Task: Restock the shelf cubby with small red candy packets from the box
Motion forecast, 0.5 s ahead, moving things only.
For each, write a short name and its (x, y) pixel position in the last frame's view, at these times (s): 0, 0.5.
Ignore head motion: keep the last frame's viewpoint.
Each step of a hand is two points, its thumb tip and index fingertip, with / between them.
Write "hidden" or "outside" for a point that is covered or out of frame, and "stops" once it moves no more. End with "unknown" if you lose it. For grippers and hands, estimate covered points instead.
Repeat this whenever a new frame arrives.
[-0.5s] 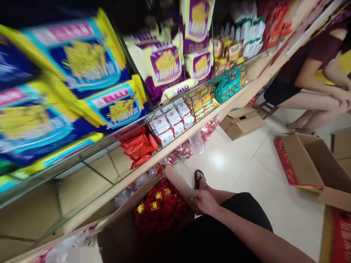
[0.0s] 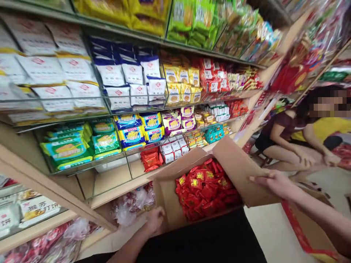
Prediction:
open cardboard box of red candy packets: (200, 190) (236, 205)
left hand: (161, 215)/(160, 213) (202, 177)/(200, 176)
right hand: (250, 177)/(250, 178) (307, 218)/(305, 219)

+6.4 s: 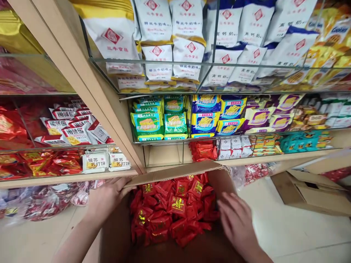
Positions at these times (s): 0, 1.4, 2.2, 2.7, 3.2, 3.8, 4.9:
small red candy packet with gold print: hidden (172, 215) hidden hidden (153, 149) stops
left hand: (132, 187)/(129, 181) (153, 210)/(160, 213) (128, 186)/(129, 188) (129, 186)/(131, 185) (128, 185)/(128, 186) (125, 189)/(127, 186) (165, 234)/(173, 229)
right hand: (219, 210)/(216, 197) (180, 211)/(177, 201) unknown

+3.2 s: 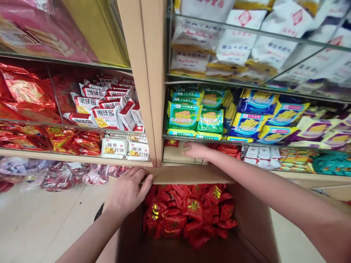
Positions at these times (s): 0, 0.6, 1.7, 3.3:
left hand: (150, 176)/(148, 176) (149, 181)/(150, 178) (181, 233)/(188, 229) (190, 215)/(194, 214)
right hand: (182, 145)/(184, 144) (194, 219)/(191, 198) (196, 240)/(191, 233) (210, 226)/(206, 211)

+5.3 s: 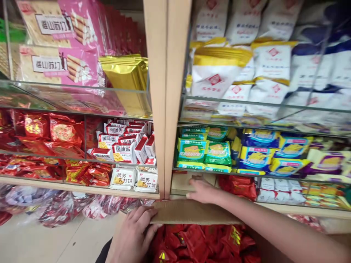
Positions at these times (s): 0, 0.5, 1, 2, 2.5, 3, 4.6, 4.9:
left hand: (157, 224)/(158, 214) (158, 225)/(156, 210) outside/(213, 250) (218, 262)/(216, 255) outside/(226, 257) outside (158, 214)/(160, 220) (159, 213)/(161, 219)

